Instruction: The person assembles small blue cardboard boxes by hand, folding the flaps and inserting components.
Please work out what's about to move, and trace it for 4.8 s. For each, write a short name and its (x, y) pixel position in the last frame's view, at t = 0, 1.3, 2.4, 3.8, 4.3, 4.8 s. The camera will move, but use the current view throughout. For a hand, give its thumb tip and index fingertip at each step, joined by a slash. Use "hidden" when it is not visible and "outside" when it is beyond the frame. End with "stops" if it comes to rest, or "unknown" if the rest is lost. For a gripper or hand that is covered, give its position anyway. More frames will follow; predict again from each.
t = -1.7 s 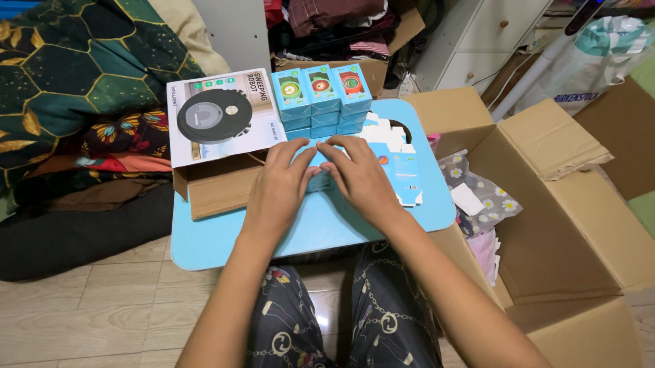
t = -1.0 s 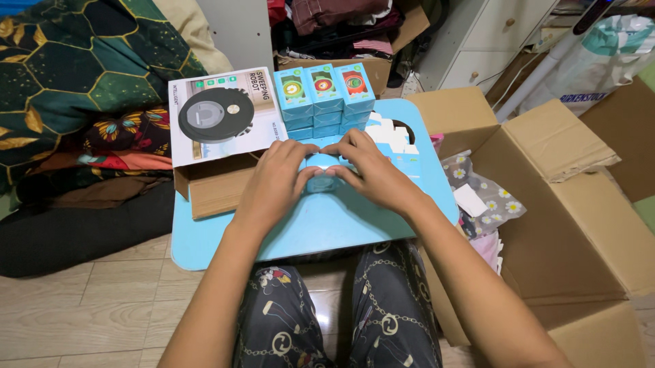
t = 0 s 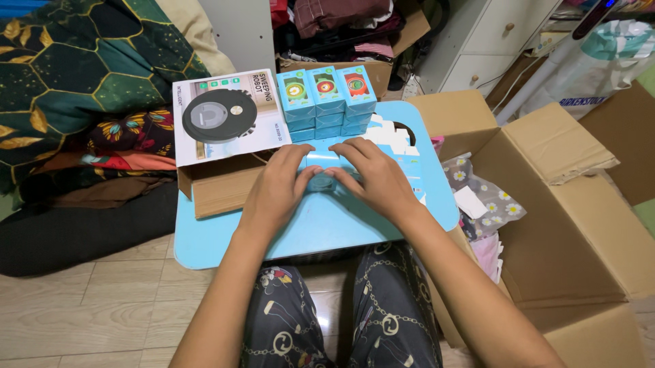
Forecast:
small blue box with green watch: (322, 171) (320, 172) (326, 167) (301, 153) (314, 157) (314, 157)
small blue box with empty window: (409, 172) (409, 172) (409, 172) (409, 172) (415, 165) (395, 161)
left hand: (317, 169)/(308, 148) (320, 171)/(307, 145) (321, 178)/(313, 157) (251, 155)/(263, 138) (300, 165)/(307, 145) (365, 169)/(357, 150)
right hand: (330, 173)/(334, 150) (327, 188)/(325, 142) (329, 173)/(329, 153) (313, 175)/(317, 158) (388, 175)/(435, 149) (409, 156)/(410, 156)

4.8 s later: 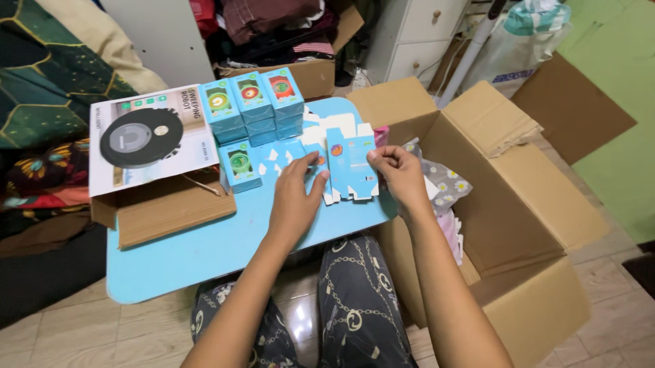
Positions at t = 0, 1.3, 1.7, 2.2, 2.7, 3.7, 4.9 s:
small blue box with empty window: (353, 164) (275, 188) (290, 183) (301, 146) (271, 164) (268, 179) (280, 161)
left hand: (325, 174)/(316, 156) (263, 184)/(294, 169) (284, 195)/(294, 166) (283, 165)/(211, 132) (247, 144)/(257, 145) (247, 153)/(269, 147) (273, 151)/(272, 128)
right hand: (371, 157)/(373, 158) (292, 185)/(299, 167) (303, 184)/(309, 167) (330, 152)/(336, 155) (303, 184)/(310, 173) (274, 221)/(283, 190) (324, 158)/(286, 153)

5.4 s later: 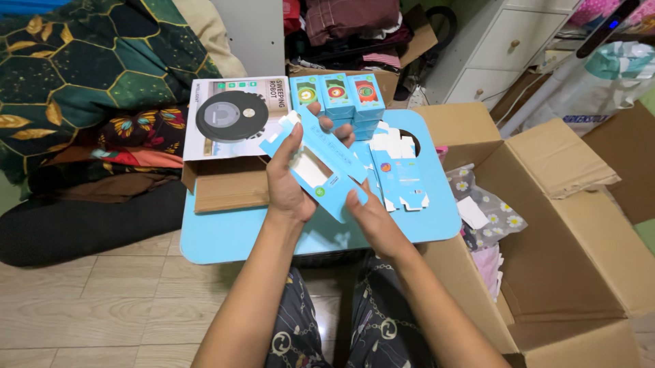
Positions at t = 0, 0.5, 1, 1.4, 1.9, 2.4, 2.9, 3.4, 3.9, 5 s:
small blue box with empty window: (317, 166) (323, 168) (329, 169) (325, 184) (335, 179) (346, 185) (345, 188) (339, 198) (338, 197) (338, 192)
left hand: (296, 129)/(317, 106) (313, 135)/(315, 116) (330, 148)/(315, 126) (341, 171)/(325, 139) (342, 178)/(334, 155) (360, 200)/(316, 129) (363, 205)/(344, 147) (356, 201)/(340, 158) (359, 209)/(329, 152) (342, 190)/(335, 155)
right hand: (349, 190)/(337, 166) (330, 214)/(356, 141) (337, 205)/(356, 149) (341, 191)/(343, 176) (350, 187)/(351, 165) (359, 176)/(376, 140) (363, 177)/(364, 149) (357, 181)/(356, 165) (350, 181)/(363, 173) (352, 183)/(349, 166)

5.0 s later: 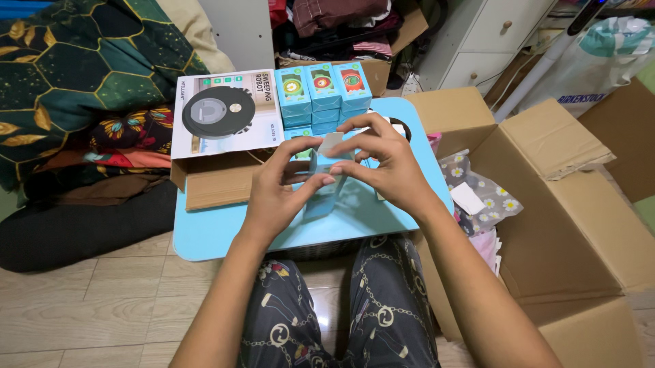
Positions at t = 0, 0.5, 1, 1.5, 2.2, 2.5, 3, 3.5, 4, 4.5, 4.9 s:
small blue box with empty window: (323, 180) (330, 187) (330, 191) (324, 186) (318, 170) (314, 167) (314, 166) (305, 165) (303, 160) (307, 166) (299, 160)
left hand: (328, 178)/(318, 142) (332, 181)/(326, 157) (335, 178)/(327, 159) (327, 171)/(321, 147) (322, 160)/(314, 127) (333, 183)/(307, 142) (334, 178)/(310, 152) (329, 176)/(300, 149) (326, 170)/(295, 132) (324, 180)/(304, 144) (320, 170)/(300, 133)
right hand: (336, 170)/(332, 153) (338, 173)/(335, 145) (346, 149)/(355, 127) (340, 167)/(330, 150) (331, 157)/(339, 142) (325, 169)/(329, 152) (329, 149)/(323, 139) (315, 166)/(323, 157) (322, 157)/(320, 152) (313, 166)/(327, 157) (310, 168)/(315, 154)

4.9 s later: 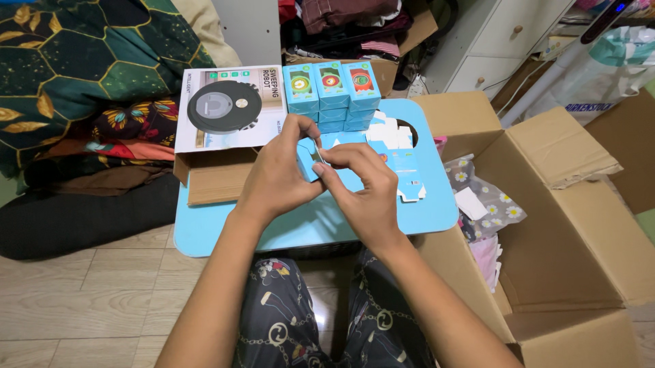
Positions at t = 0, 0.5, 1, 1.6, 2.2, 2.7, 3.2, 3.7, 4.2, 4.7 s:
small blue box with empty window: (309, 159) (314, 162) (313, 163) (307, 161) (321, 164) (328, 173) (326, 166) (323, 160) stops
left hand: (329, 171)/(311, 132) (328, 168)/(311, 135) (328, 169)/(312, 141) (329, 170)/(309, 136) (330, 184)/(328, 129) (338, 195)/(340, 136) (335, 181)/(332, 124) (331, 162)/(321, 110) (348, 166)/(318, 111) (349, 178)/(310, 109)
right hand: (320, 168)/(325, 154) (325, 165)/(330, 149) (324, 162)/(329, 154) (324, 165)/(319, 155) (323, 168)/(326, 153) (334, 173)/(338, 160) (333, 160)/(331, 148) (336, 168)/(340, 147) (320, 189)/(320, 155) (340, 188)/(334, 153)

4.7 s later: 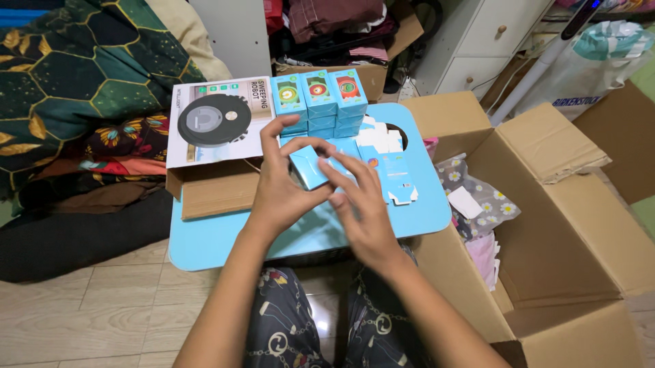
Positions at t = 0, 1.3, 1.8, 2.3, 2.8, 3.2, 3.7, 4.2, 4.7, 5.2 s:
small blue box with empty window: (309, 169) (317, 145) (319, 155) (315, 166) (225, 178) (181, 185) (215, 181) (322, 189) (331, 196) (325, 199)
pink wristwatch: (253, 166) (253, 166) (253, 166) (253, 166) (248, 171) (234, 171) (262, 175) (369, 162) (340, 132) (322, 177)
left hand: (337, 184)/(295, 119) (301, 165)/(299, 145) (307, 176)/(300, 152) (299, 184)/(301, 160) (234, 188)/(225, 182) (202, 185)/(200, 182) (233, 179)/(236, 173) (333, 200)/(308, 177) (338, 180)/(326, 163) (290, 149)/(301, 143)
right hand: (328, 194)/(321, 160) (334, 181)/(346, 175) (340, 172)/(337, 165) (332, 173)/(340, 137) (273, 187)/(271, 181) (253, 187)/(255, 188) (332, 167)/(328, 166) (429, 134)/(427, 126) (412, 120)/(409, 110) (389, 141)/(378, 127)

